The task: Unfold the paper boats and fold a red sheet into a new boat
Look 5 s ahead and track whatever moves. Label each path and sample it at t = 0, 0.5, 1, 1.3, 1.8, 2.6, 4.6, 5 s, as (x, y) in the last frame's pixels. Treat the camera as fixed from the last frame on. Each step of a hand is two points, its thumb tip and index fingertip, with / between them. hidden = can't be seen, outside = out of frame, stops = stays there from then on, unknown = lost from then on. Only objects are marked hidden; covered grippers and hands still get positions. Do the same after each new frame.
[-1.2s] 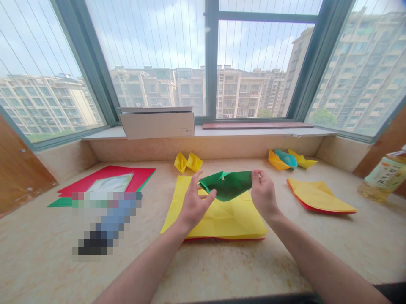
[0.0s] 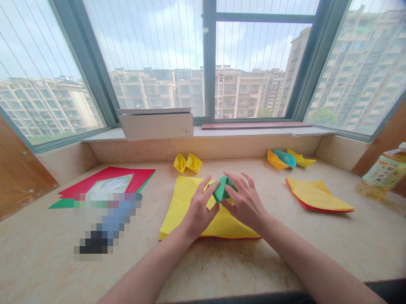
green origami paper (boat / sheet): (222, 189) (223, 190) (222, 192) (223, 194) (222, 194) (227, 207) (225, 195) (225, 199)
left hand: (216, 202)/(220, 181) (217, 204)/(223, 182) (220, 205)/(223, 182) (219, 205)/(222, 182) (224, 203)/(221, 181) (214, 191)/(218, 177) (221, 196)/(220, 180) (221, 195)/(219, 178)
right hand: (222, 197)/(221, 189) (222, 199)/(223, 192) (218, 204)/(221, 202) (226, 198)/(224, 202) (230, 200)/(228, 204) (245, 183)/(246, 182) (238, 181)/(235, 191) (228, 187)/(225, 189)

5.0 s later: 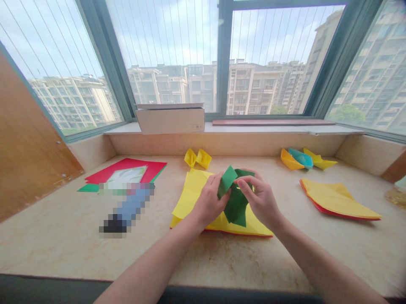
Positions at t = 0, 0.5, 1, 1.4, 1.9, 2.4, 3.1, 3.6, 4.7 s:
green origami paper (boat / sheet): (235, 194) (229, 188) (232, 190) (230, 187) (231, 173) (219, 178) (232, 168) (231, 158) (229, 178)
left hand: (231, 190)/(229, 173) (213, 172)/(220, 176) (216, 178)/(223, 176) (215, 173)/(218, 173) (210, 169)/(213, 168) unknown
right hand: (239, 182)/(235, 184) (250, 178)/(248, 163) (249, 177)/(245, 161) (251, 173)/(241, 171) (264, 166)/(255, 163) (242, 184)/(236, 170) (253, 172)/(252, 163) (270, 163)/(268, 152) (264, 173)/(258, 169)

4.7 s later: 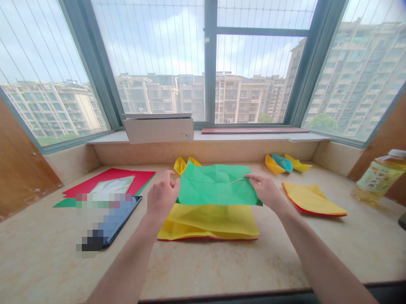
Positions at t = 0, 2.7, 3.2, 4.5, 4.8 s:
green origami paper (boat / sheet): (217, 185) (212, 202) (211, 205) (211, 191) (213, 192)
stack of large yellow and red sheets: (211, 219) (211, 219) (211, 219) (211, 186) (213, 173)
left hand: (179, 180)/(177, 175) (207, 206)/(202, 192) (191, 198)/(183, 187) (182, 188)/(178, 176) (188, 193)/(179, 174)

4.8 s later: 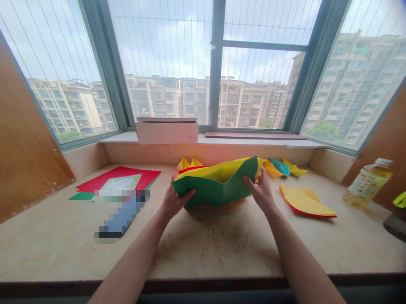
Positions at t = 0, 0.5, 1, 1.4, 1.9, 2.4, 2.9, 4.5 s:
green origami paper (boat / sheet): (217, 189) (220, 184) (218, 186) (218, 199) (216, 202) stops
stack of large yellow and red sheets: (217, 173) (220, 175) (216, 183) (217, 205) (215, 223) stops
yellow origami paper (boat / sheet): (196, 163) (196, 163) (196, 163) (196, 163) (196, 163) (196, 163) (196, 163) (207, 185)
left hand: (194, 190)/(186, 172) (196, 188)/(197, 187) (193, 182)/(194, 182) (192, 194)/(190, 179) (199, 201)/(209, 197) (214, 200)/(213, 190) (214, 203)/(212, 191) (206, 185)/(208, 184)
right hand: (246, 176)/(253, 164) (246, 179)/(245, 176) (247, 177)/(245, 177) (241, 190)/(243, 187) (228, 196)/(224, 191) (222, 205)/(222, 192) (198, 179)/(198, 172) (221, 197)/(217, 190)

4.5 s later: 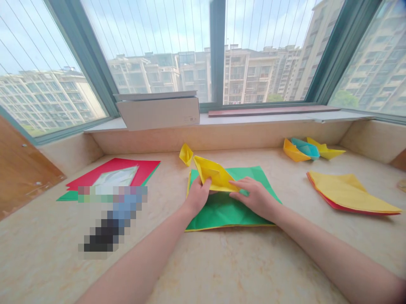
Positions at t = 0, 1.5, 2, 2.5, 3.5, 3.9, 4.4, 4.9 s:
yellow origami paper (boat / sheet): (214, 176) (212, 182) (218, 179) (216, 180) (223, 172) (227, 176) (225, 186) (233, 206)
right hand: (233, 192)/(227, 183) (229, 212)/(220, 220) (238, 187)/(229, 183) (247, 185)/(241, 192) (254, 167)/(246, 169) (260, 160)/(253, 161) (260, 167)/(248, 158) (251, 167)/(244, 161)

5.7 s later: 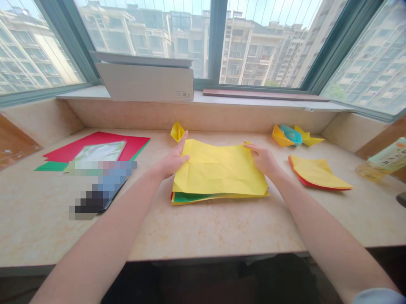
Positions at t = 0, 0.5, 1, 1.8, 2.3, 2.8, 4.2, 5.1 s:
yellow origami paper (boat / sheet): (219, 171) (217, 172) (217, 173) (214, 178) stops
orange paper boat: (281, 138) (281, 138) (281, 138) (281, 138) (281, 138) (271, 127) (203, 153) (203, 149)
left hand: (191, 161)/(193, 139) (185, 168)/(190, 154) (203, 171)/(214, 167) (211, 178)/(213, 166) (209, 179)/(216, 168) (210, 182)/(222, 181) (208, 164)/(212, 166) (201, 152)/(202, 149)
right hand: (251, 152)/(243, 147) (241, 155)/(234, 149) (241, 159)/(238, 161) (222, 172)/(226, 158) (267, 142)/(270, 137) (273, 135)/(270, 136) (224, 170)/(218, 164) (228, 164)/(223, 166)

